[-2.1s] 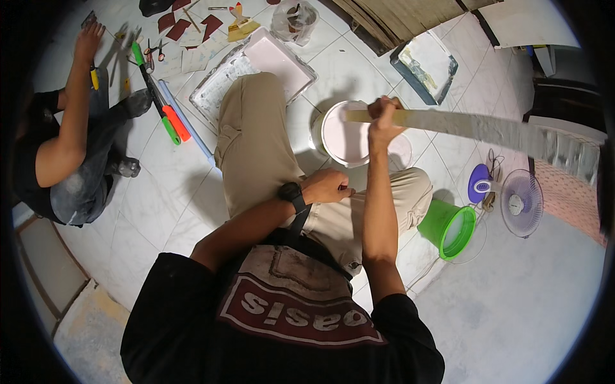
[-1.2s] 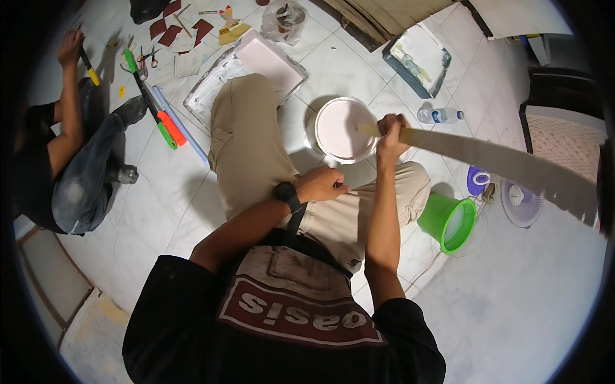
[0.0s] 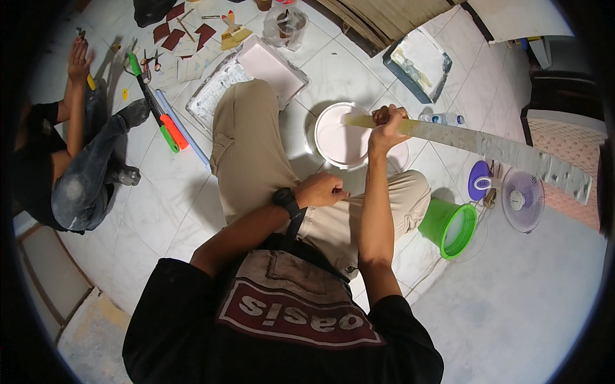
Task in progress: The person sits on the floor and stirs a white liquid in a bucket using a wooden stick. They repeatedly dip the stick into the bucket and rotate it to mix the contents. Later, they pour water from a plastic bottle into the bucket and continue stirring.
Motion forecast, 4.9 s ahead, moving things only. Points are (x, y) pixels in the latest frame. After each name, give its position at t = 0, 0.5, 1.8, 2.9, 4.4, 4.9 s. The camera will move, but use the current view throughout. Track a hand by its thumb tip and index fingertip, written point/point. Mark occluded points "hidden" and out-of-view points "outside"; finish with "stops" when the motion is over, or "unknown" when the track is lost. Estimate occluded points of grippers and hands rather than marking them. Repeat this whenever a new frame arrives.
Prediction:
long paint-stained wooden stick: (415, 129) (403, 153) (397, 42) (425, 48) (434, 70) (430, 67)
left hand: (347, 196)/(332, 193) (345, 193)/(330, 191) (443, 71)/(421, 75) (450, 68)/(436, 75) (460, 91)/(448, 92) (455, 90)/(443, 99)
right hand: (392, 105)/(391, 121) (375, 132)/(374, 148) (361, 91)/(361, 95) (352, 83)/(349, 87) (366, 92)/(361, 92) (369, 104)/(364, 108)

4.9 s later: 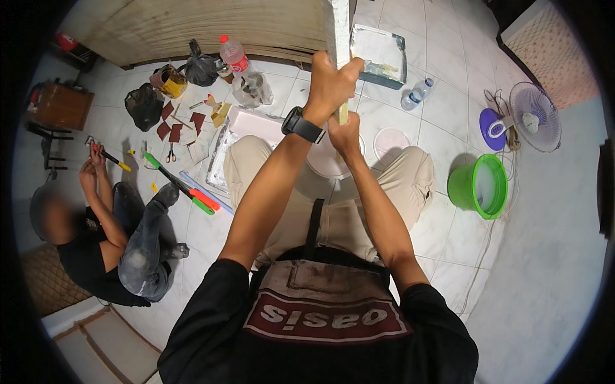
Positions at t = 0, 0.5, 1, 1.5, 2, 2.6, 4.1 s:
long paint-stained wooden stick: (343, 60) (349, 63) (354, 62) (349, 62) (363, 63) stops
left hand: (358, 63)/(352, 76) (365, 63)/(358, 77) (369, 64)/(365, 66) (365, 65)/(364, 75) (378, 64)/(367, 78) (372, 59)/(364, 74) (372, 63)/(364, 78)
right hand: (327, 115)/(327, 120) (331, 102)/(332, 107) (315, 107)/(318, 103) (324, 114)/(321, 119) (341, 109)/(341, 114) (333, 100)/(334, 104) (339, 107)/(339, 113)

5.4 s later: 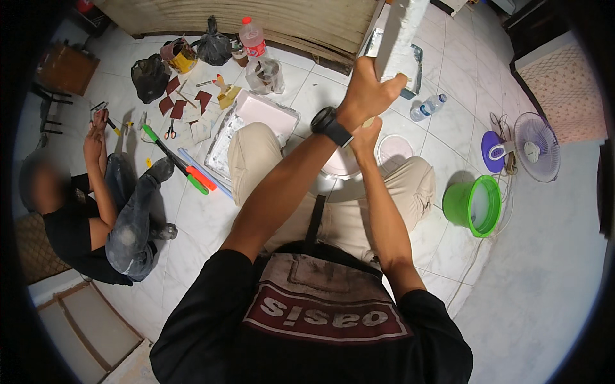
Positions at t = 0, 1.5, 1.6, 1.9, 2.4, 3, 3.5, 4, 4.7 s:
long paint-stained wooden stick: (386, 71) (357, 71) (354, 67) (382, 65) (357, 64) (362, 65) (374, 80) (365, 81) (263, 102)
left hand: (400, 77)/(393, 85) (378, 72)/(371, 84) (375, 69)/(370, 81) (398, 66)/(389, 77) (377, 64)/(368, 76) (380, 68)/(374, 77) (396, 85)/(385, 98) (386, 83)/(372, 93) (304, 94)/(290, 108)
right hand: (347, 111)/(348, 113) (331, 113)/(330, 120) (328, 111)/(327, 117) (347, 99)/(346, 104) (325, 105)/(325, 107) (327, 109)/(327, 113) (347, 117)/(347, 125) (340, 106)/(341, 109) (302, 128)/(304, 125)

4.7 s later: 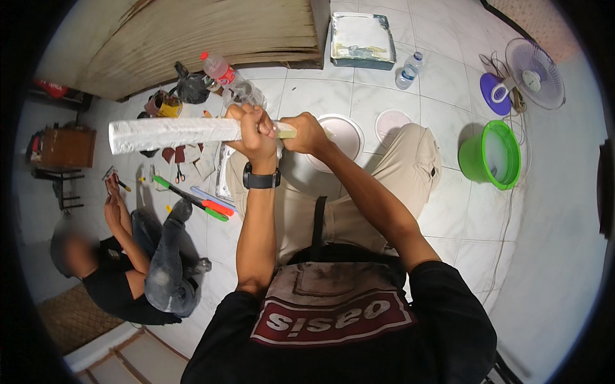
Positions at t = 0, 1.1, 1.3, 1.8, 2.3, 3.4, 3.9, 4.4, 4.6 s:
long paint-stained wooden stick: (231, 130) (245, 176) (254, 156) (340, 31) (396, 116) (410, 134) (397, 133) (397, 136) (401, 130)
left hand: (255, 111)/(247, 128) (210, 174)/(211, 183) (219, 154)/(219, 164) (357, 32)/(349, 40) (463, 108)/(455, 93) (473, 139)/(471, 120) (458, 132)/(454, 110) (457, 141)/(452, 122) (467, 141)/(460, 121)
right hand: (281, 138)/(284, 134) (261, 177)/(262, 171) (266, 159)/(268, 154) (318, 95)/(322, 96) (386, 113)/(388, 122) (385, 122)/(391, 137) (373, 124)/(382, 137) (373, 124)/(381, 137) (374, 117)/(382, 130)

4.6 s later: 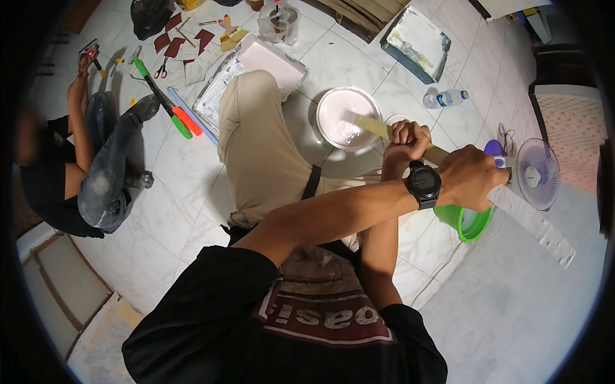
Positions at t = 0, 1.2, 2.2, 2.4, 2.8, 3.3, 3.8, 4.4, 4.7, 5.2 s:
long paint-stained wooden stick: (435, 154) (437, 150) (431, 157) (436, 155) (439, 156) (440, 154) (433, 154) (437, 153) (447, 149) (479, 154)
left hand: (483, 201)/(488, 182) (484, 196)/(490, 179) (477, 199)/(482, 184) (483, 200)/(487, 185) (487, 199)/(492, 183) (487, 201)/(493, 186) (479, 199)/(486, 184) (457, 226)/(458, 203) (389, 204)/(376, 196) (370, 178)/(353, 180)
right hand: (416, 126)/(414, 141) (420, 123)/(416, 137) (414, 130)/(410, 144) (422, 127)/(415, 141) (422, 128)/(417, 143) (425, 129)/(420, 143) (419, 129)/(415, 142) (454, 146)/(445, 158) (483, 152)/(474, 166) (533, 161)/(520, 181)

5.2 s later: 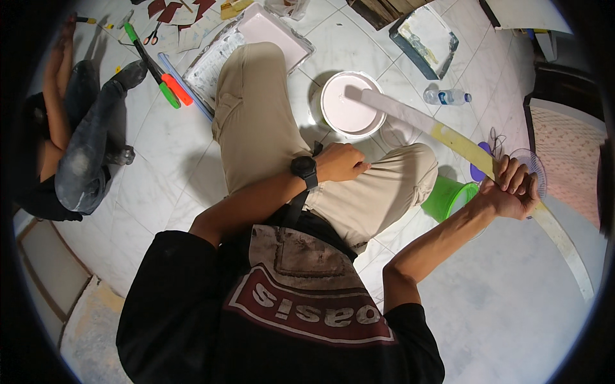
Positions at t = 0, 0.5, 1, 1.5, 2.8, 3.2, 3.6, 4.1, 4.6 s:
long paint-stained wooden stick: (486, 163) (451, 134) (453, 134) (446, 148) (498, 166) (480, 149) (449, 133) (454, 140) (443, 145)
right hand: (536, 181)/(520, 195) (431, 109)/(430, 125) (442, 112)/(437, 127) (466, 144)/(455, 156) (545, 189)/(528, 200) (515, 151)/(504, 163) (429, 109)/(428, 125) (457, 123)/(447, 137) (436, 127)/(428, 139)

